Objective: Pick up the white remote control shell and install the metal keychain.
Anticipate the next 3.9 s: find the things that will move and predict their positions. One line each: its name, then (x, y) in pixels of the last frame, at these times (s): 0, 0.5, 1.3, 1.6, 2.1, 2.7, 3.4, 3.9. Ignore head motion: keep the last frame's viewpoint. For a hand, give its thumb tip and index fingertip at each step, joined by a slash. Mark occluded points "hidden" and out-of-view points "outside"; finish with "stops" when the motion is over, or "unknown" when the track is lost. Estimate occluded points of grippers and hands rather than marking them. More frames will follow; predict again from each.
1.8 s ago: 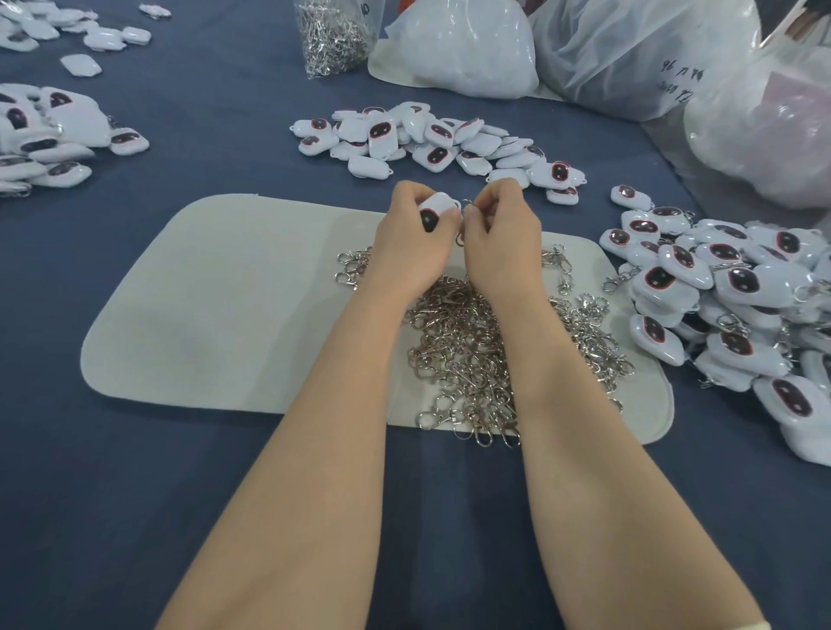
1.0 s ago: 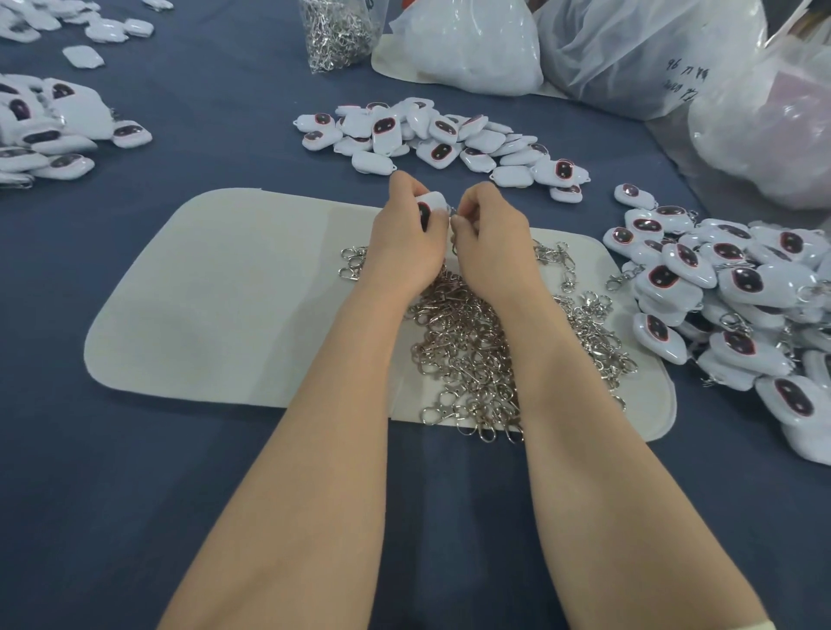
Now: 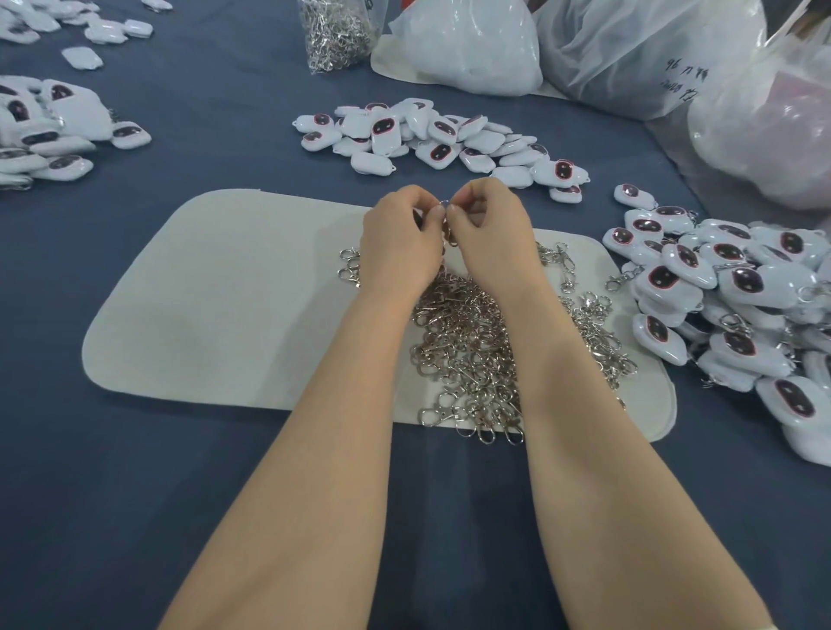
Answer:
left hand: (434, 203)/(441, 210) (440, 207)/(448, 209) (430, 204)/(435, 204) (429, 202)/(434, 203) (424, 203)/(432, 206) (445, 213)/(427, 187) (437, 208)/(435, 187) (436, 211)/(437, 189)

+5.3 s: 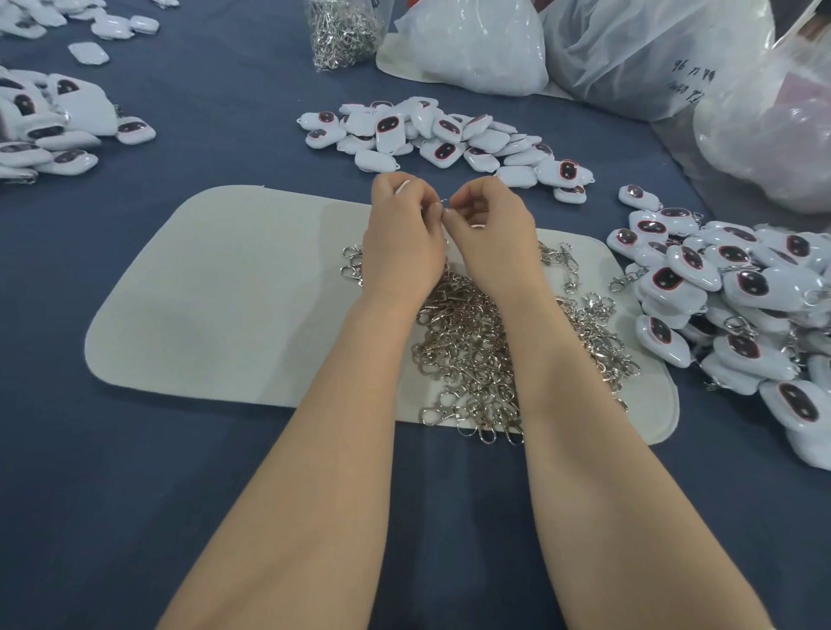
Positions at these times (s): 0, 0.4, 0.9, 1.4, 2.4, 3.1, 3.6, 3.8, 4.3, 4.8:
white remote control shell: (418, 201) (420, 207) (423, 214) (440, 209) (435, 205) (437, 209) (434, 205) (439, 210) (432, 208) (427, 199)
metal keychain clasp: (444, 208) (443, 208) (448, 209) (466, 213) (461, 211) (463, 222) (461, 220) (464, 217) (457, 220) (449, 218)
left hand: (429, 202)/(434, 202) (428, 202)/(433, 205) (435, 205)/(440, 207) (453, 216)/(430, 171) (448, 211)/(433, 172) (444, 217)/(445, 182) (440, 212)/(445, 176) (447, 216)/(450, 182) (438, 214)/(443, 181) (432, 205)/(433, 177)
right hand: (448, 211)/(451, 203) (448, 213)/(449, 205) (452, 213)/(455, 207) (472, 211)/(466, 206) (468, 211)/(466, 207) (476, 210)/(473, 205) (472, 207)/(469, 204) (475, 210)/(471, 206) (469, 213)/(464, 210) (454, 214)/(449, 195)

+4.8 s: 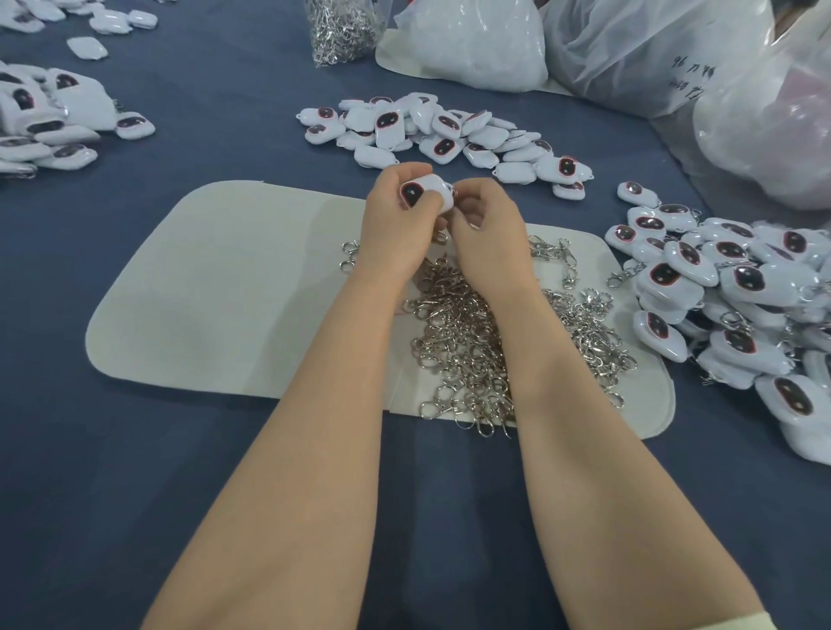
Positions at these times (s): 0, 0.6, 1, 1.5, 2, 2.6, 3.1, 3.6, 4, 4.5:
metal keychain clasp: (448, 213) (460, 199) (455, 202) (452, 193) (453, 197) stops
left hand: (431, 200)/(432, 172) (432, 196)/(426, 179) (432, 200)/(442, 167) (427, 200)/(432, 197) (430, 197)/(435, 164) (423, 193)/(429, 180) (425, 191)/(409, 177) (423, 184)/(413, 178) (428, 192)/(426, 192) (430, 186)/(421, 166)
right hand: (452, 209)/(448, 190) (467, 186)/(460, 187) (467, 198)/(460, 203) (457, 187)/(452, 188) (463, 193)/(458, 201) (453, 194)/(448, 187) (459, 193)/(453, 198) (449, 197)/(449, 189) (461, 188)/(452, 187) (464, 196)/(455, 202)

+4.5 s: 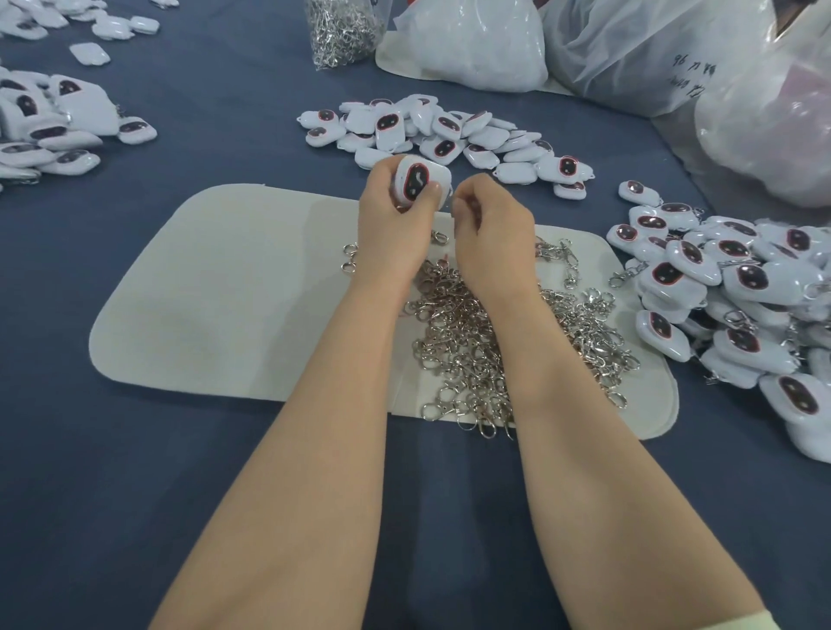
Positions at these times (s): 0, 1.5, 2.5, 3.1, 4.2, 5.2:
white remote control shell: (422, 183) (631, 196) stops
white remote control shell: (514, 173) (514, 173) (514, 173) (519, 171) (517, 172) (429, 194)
left hand: (431, 188)/(422, 167) (453, 178)/(452, 168) (458, 180)/(459, 174) (460, 180)/(458, 173) (455, 180)/(457, 173) (425, 192)/(412, 184)
right hand: (465, 197)/(456, 203) (469, 186)/(488, 166) (481, 189)/(491, 175) (485, 188)/(495, 170) (483, 190)/(500, 177) (473, 184)/(467, 186)

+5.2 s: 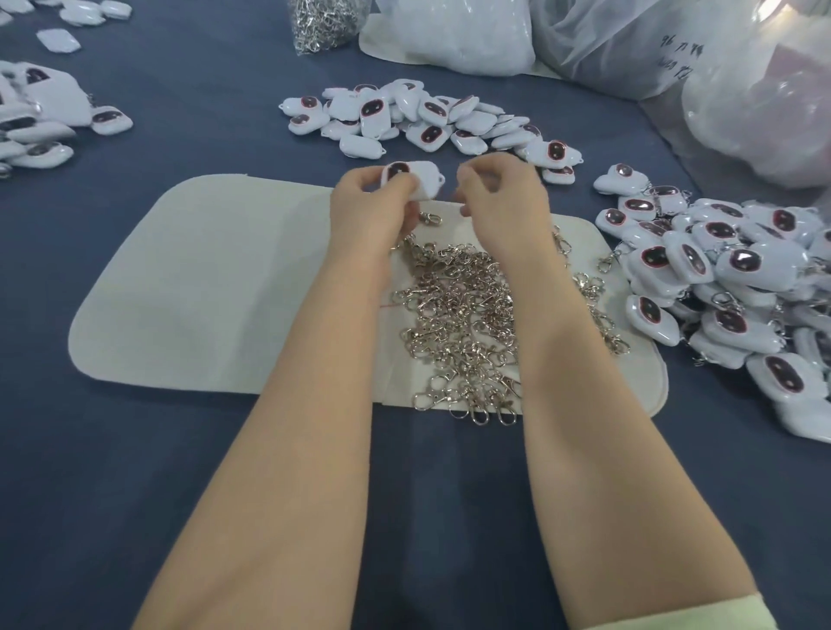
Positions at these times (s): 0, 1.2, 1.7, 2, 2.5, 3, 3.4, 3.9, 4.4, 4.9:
metal keychain clasp: (430, 218) (455, 182) (439, 177) stops
left hand: (412, 179)/(399, 172) (438, 169)/(453, 179) (426, 177)/(436, 183) (426, 166)/(434, 181) (440, 181)/(446, 192) (431, 183)/(439, 191) (421, 181)/(433, 188) (428, 175)/(433, 177) stops
right hand: (460, 170)/(454, 173) (465, 183)/(446, 171) (448, 184)/(449, 167) (445, 184)/(441, 173) (445, 178)/(443, 164) (441, 184)/(438, 173) (447, 186)/(437, 180) (450, 175)/(446, 167) (446, 178)/(444, 165) (445, 181)/(444, 170)

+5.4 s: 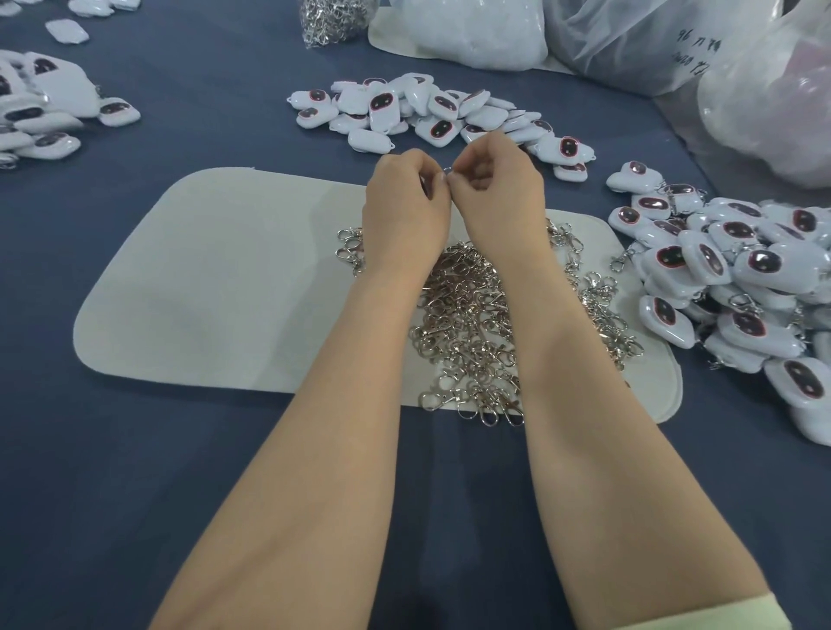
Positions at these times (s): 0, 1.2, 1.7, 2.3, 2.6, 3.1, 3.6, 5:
metal keychain clasp: (447, 173) (449, 170) (443, 173) (443, 175) (443, 178) (447, 189) (462, 187) (454, 178)
left hand: (433, 169)/(439, 176) (436, 169)/(444, 173) (430, 169)/(435, 171) (428, 169)/(431, 171) (426, 165)/(429, 169) (433, 176)/(441, 179) (453, 185)/(437, 159) (438, 180)/(429, 161)
right hand: (454, 178)/(455, 168) (457, 176)/(459, 162) (455, 181)/(451, 167) (451, 182)/(451, 171) (451, 185)/(450, 174) (457, 189)/(454, 180) (476, 183)/(471, 173) (464, 185)/(456, 168)

